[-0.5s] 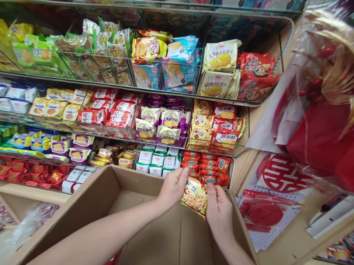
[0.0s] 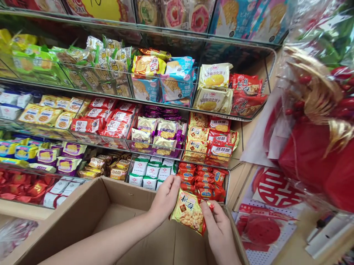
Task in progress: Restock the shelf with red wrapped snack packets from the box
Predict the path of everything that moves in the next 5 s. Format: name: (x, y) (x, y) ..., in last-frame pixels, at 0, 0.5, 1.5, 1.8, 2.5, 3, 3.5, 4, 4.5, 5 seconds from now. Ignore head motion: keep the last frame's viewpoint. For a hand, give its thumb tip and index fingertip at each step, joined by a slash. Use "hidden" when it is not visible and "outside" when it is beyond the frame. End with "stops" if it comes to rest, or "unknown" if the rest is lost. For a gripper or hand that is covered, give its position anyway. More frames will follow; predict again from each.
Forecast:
yellow snack packet: (189, 212) (190, 191) (203, 124) (204, 122) (199, 120) stops
red snack packet: hidden hidden hidden (103, 263) (103, 263) (103, 263) (103, 263) (103, 263) outside outside
left hand: (182, 180)/(182, 188) (188, 173)/(185, 180) (200, 123)/(201, 119) (201, 126)/(199, 126) (202, 140)/(197, 126) (208, 140)/(204, 122) (210, 141)/(203, 124) (204, 145)/(204, 134) outside outside/(130, 253)
right hand: (203, 205)/(200, 207) (199, 202)/(200, 185) (209, 130)/(207, 129) (208, 127)/(206, 128) (199, 133)/(203, 126) (202, 132)/(208, 122) (206, 135)/(210, 128) (208, 137)/(213, 126) outside outside/(182, 256)

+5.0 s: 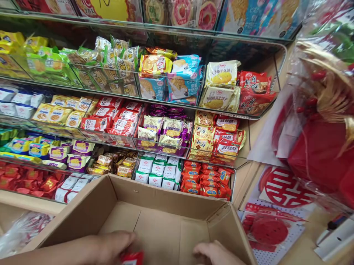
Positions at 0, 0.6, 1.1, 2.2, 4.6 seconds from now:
red snack packet: (132, 259) (200, 196) (206, 186) (234, 126) (228, 122)
left hand: outside/(138, 245) (192, 174)/(188, 186) (200, 174)/(197, 167) (225, 126)/(236, 117) (177, 257)/(184, 219)
right hand: outside/(188, 251) (212, 190)/(206, 198) (221, 196)/(217, 177) (229, 146)/(229, 139) (181, 249)/(186, 248)

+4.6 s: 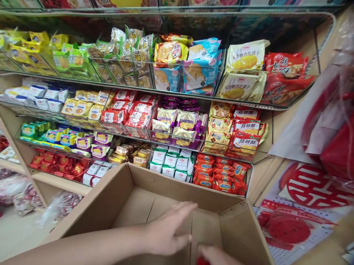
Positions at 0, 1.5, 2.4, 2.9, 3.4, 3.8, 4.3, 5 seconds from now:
red snack packet: (203, 261) (228, 187) (261, 149) (258, 115) (255, 114) (254, 113) (256, 113) (260, 111)
left hand: (192, 240)/(198, 208) (225, 182)/(230, 184) (246, 152)/(236, 134) (251, 121)/(250, 108) (248, 115)/(245, 112) (245, 116)/(241, 108) (247, 119)/(243, 109) (250, 116)/(246, 109)
right hand: (196, 233)/(200, 234) (230, 209)/(226, 200) (262, 162)/(269, 148) (259, 124)/(257, 120) (262, 116)/(259, 119) (261, 117)/(257, 118) (251, 125)/(251, 122) (239, 137)/(243, 130)

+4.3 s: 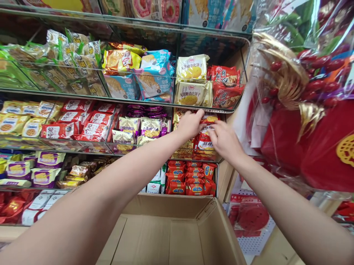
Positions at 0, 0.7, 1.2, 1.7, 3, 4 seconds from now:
left hand: (205, 125)/(202, 115) (207, 121)/(204, 115) (210, 120)/(208, 114) (208, 120)/(206, 114) (213, 132)/(217, 119) (208, 134)/(207, 116)
right hand: (208, 130)/(209, 127) (200, 142)/(204, 134) (201, 141)/(206, 133) (202, 141)/(205, 133) (207, 146)/(209, 134) (201, 159)/(208, 140)

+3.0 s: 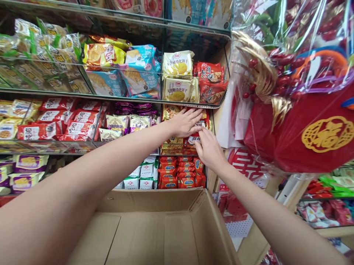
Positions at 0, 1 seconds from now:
left hand: (201, 129)/(204, 116) (196, 131)/(195, 114)
right hand: (195, 142)/(197, 130) (191, 155)/(197, 136)

